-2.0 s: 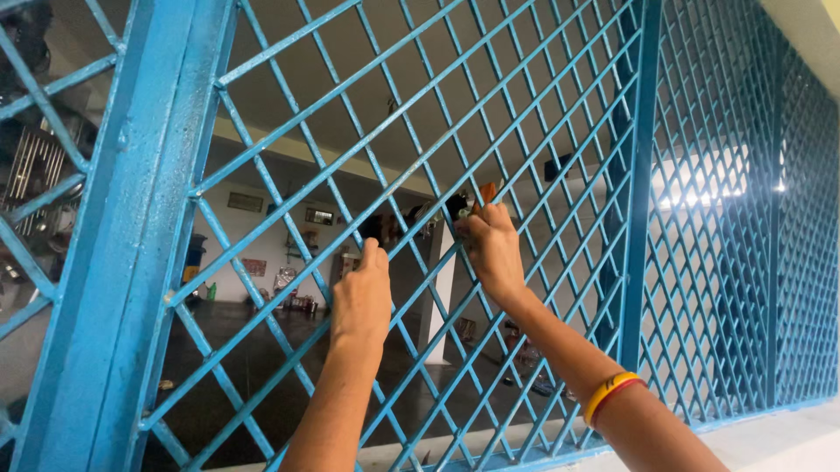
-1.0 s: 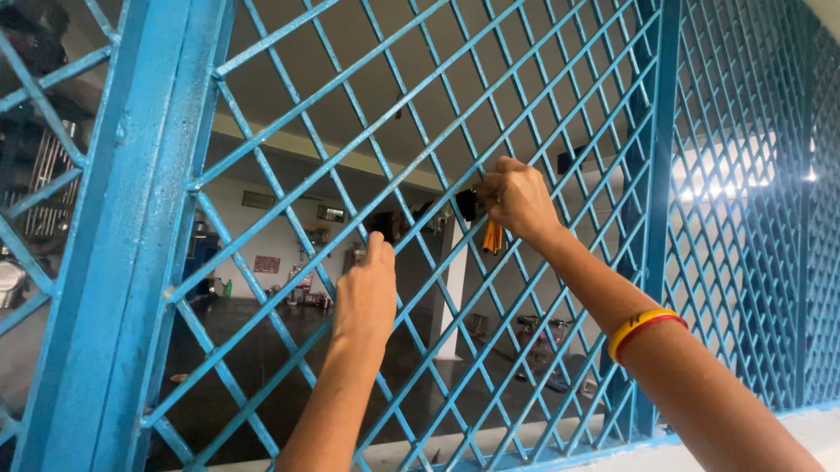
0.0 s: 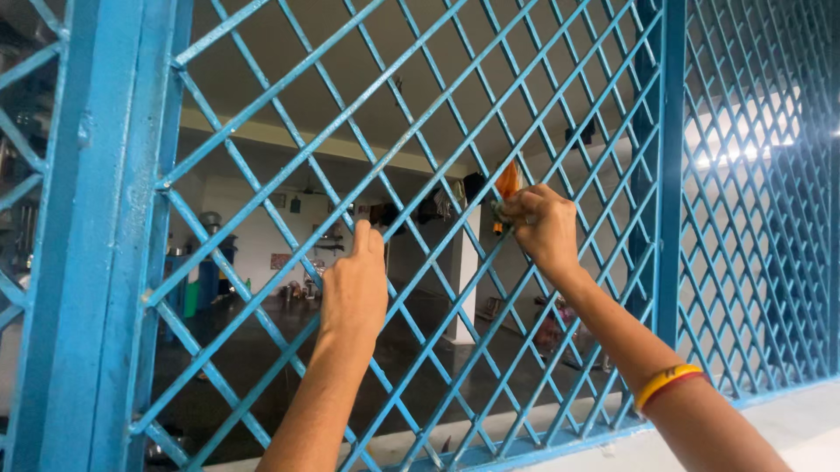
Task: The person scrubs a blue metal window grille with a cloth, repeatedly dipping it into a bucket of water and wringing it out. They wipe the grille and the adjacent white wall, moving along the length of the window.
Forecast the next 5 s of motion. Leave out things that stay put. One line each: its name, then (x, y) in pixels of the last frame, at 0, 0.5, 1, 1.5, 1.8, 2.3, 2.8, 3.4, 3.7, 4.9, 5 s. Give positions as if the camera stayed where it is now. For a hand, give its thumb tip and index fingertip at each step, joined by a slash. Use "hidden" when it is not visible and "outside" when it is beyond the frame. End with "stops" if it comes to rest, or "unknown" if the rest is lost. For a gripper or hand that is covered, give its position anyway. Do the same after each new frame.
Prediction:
small green scrubbing cloth: (503, 211) (510, 211) (460, 215) (447, 203) (455, 197) (461, 168) (451, 197) (398, 265) (494, 203) (501, 244) (485, 263)
left hand: (370, 259)/(369, 250) (369, 260)/(369, 249) (367, 261)/(367, 249) (368, 258)/(369, 247) (370, 256)/(370, 244) (371, 259)/(369, 253) (367, 260)/(367, 249) (349, 287)/(354, 230) (354, 286)/(362, 231) (357, 292)/(364, 236) (358, 291)/(365, 238)
right hand: (515, 209)/(505, 201) (522, 206)/(510, 197) (464, 218)/(466, 210) (450, 209)/(453, 197) (447, 200)/(459, 191) (460, 173)/(464, 164) (464, 208)/(453, 194) (409, 295)/(388, 273) (501, 217)/(481, 202) (508, 263)/(496, 241) (490, 278)/(476, 259)

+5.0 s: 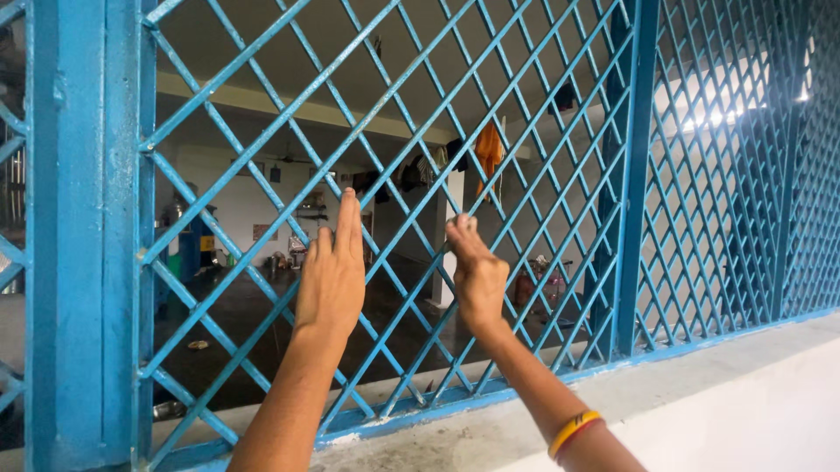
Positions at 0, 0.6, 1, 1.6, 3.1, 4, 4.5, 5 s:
small green scrubbing cloth: (459, 223) (400, 265) (390, 290) (401, 285) outside outside outside outside
left hand: (340, 253)/(344, 202) (330, 264)/(335, 208) (324, 271)/(331, 213) (325, 272)/(329, 215) outside outside outside outside
right hand: (465, 237)/(451, 220) (408, 281)/(390, 255) (404, 321)/(376, 303) (426, 325)/(387, 311) outside outside outside outside

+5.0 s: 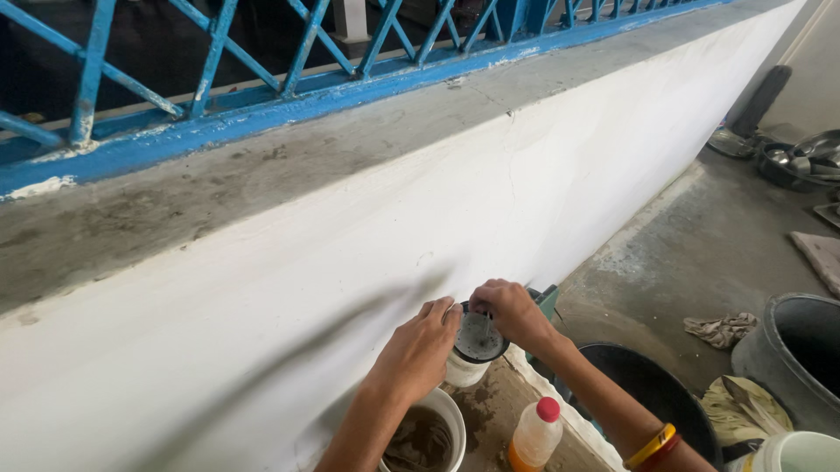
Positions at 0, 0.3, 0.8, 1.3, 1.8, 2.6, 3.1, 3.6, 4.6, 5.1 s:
small green scrubbing cloth: (480, 312) (485, 314) (228, 75) outside outside outside outside outside outside outside
left hand: (429, 345)/(452, 308) (425, 337)/(451, 295) (82, 180)/outside outside (2, 205)/outside outside outside outside outside outside
right hand: (480, 305)/(474, 307) (491, 319)/(483, 304) (240, 93)/(236, 51) (13, 64)/outside (72, 126)/outside outside outside outside outside outside

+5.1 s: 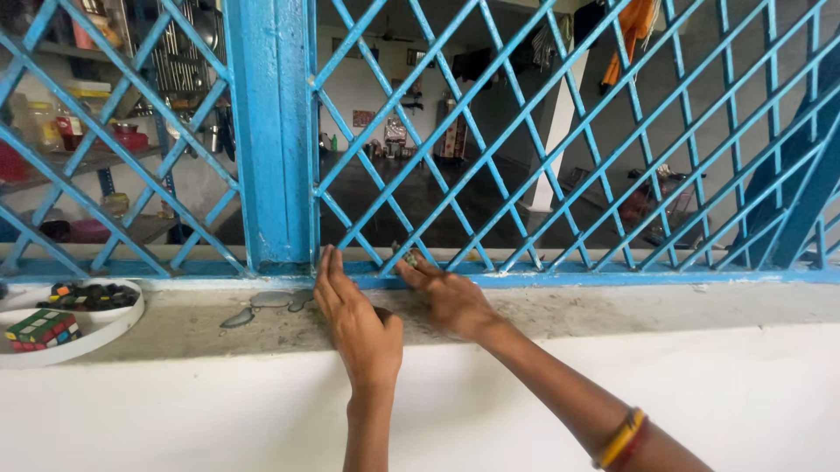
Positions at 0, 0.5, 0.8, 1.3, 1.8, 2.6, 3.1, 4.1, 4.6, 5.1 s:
small green scrubbing cloth: (407, 257) (408, 258) (360, 272) (352, 271) (352, 259) (547, 267) (524, 273) (583, 265) (577, 265) (609, 247)
left hand: (380, 313)/(333, 249) (354, 304)/(324, 243) (318, 319)/(315, 263) (309, 316)/(286, 263) (316, 314)/(296, 267) (440, 313)/(438, 275) (472, 333)/(478, 277) (483, 328)/(484, 284) stops
right hand: (430, 306)/(399, 258) (424, 296)/(392, 267) (388, 299)/(353, 277) (384, 301)/(340, 273) (364, 284)/(343, 264) (542, 299)/(504, 276) (549, 287)/(522, 276) (592, 281)/(572, 273) (586, 291)/(559, 271) (622, 272)/(611, 233)

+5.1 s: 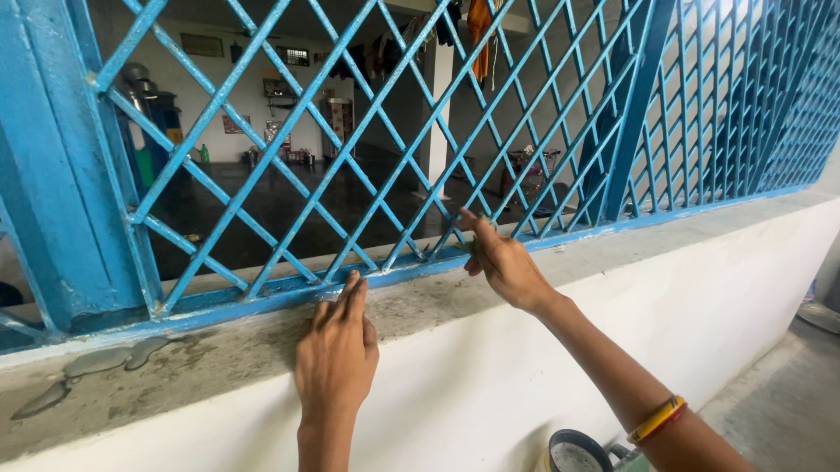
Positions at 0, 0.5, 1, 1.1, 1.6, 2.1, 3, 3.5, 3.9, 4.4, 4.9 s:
small green scrubbing cloth: (467, 226) (437, 245) (446, 230) (448, 233) (430, 254) (424, 259) (427, 253) (497, 248) (512, 217) (581, 143) (631, 81)
left hand: (360, 322)/(357, 282) (359, 323)/(355, 284) (359, 319)/(358, 277) (359, 319)/(357, 285) (358, 322)/(354, 279) (357, 326)/(350, 279) (356, 321)/(348, 274) (358, 323)/(352, 271) (482, 243)/(491, 204) (520, 206)/(520, 192) (525, 209)/(536, 192)
right hand: (481, 247)/(467, 213) (432, 249)/(431, 242) (452, 230)/(444, 227) (453, 230)/(441, 232) (436, 257)/(431, 246) (443, 262)/(426, 261) (449, 255)/(431, 257) (505, 247)/(493, 242) (520, 223)/(519, 212) (584, 141)/(583, 135) (625, 82)/(626, 81)

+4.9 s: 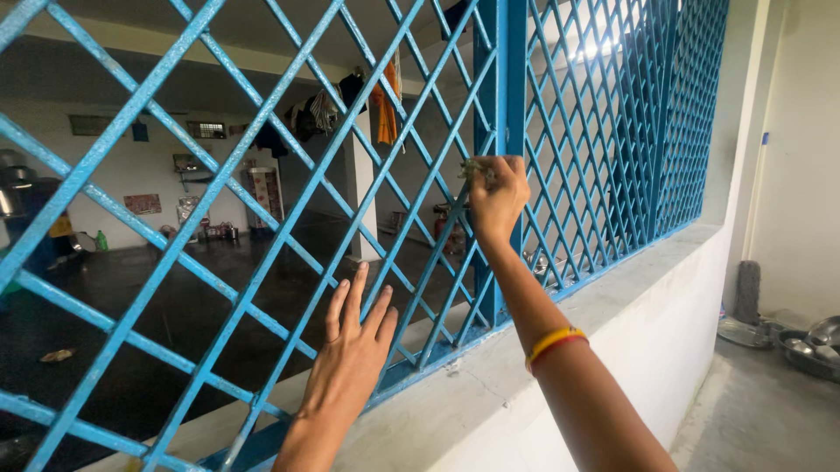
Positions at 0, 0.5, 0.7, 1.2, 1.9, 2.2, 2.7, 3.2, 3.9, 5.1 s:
small green scrubbing cloth: (478, 172) (485, 148) (476, 169) (477, 157) (445, 212) (470, 190) (464, 188) (420, 261) (459, 237) (446, 279)
left hand: (377, 342)/(390, 315) (371, 342)/(382, 325) (373, 339)/(383, 322) (377, 336)/(395, 288) (340, 284)/(343, 226) (311, 227)/(340, 164) (287, 241)/(299, 150) (277, 236)/(290, 160) (272, 229)/(292, 158) (274, 225)/(287, 151)
right hand: (471, 173)/(472, 172) (491, 143)/(497, 142) (474, 165)/(480, 173) (480, 150)/(482, 150) (444, 211)/(448, 211) (470, 185)/(472, 184) (463, 179)/(469, 182) (412, 268)/(419, 262) (463, 240)/(463, 231) (460, 288)/(447, 281)

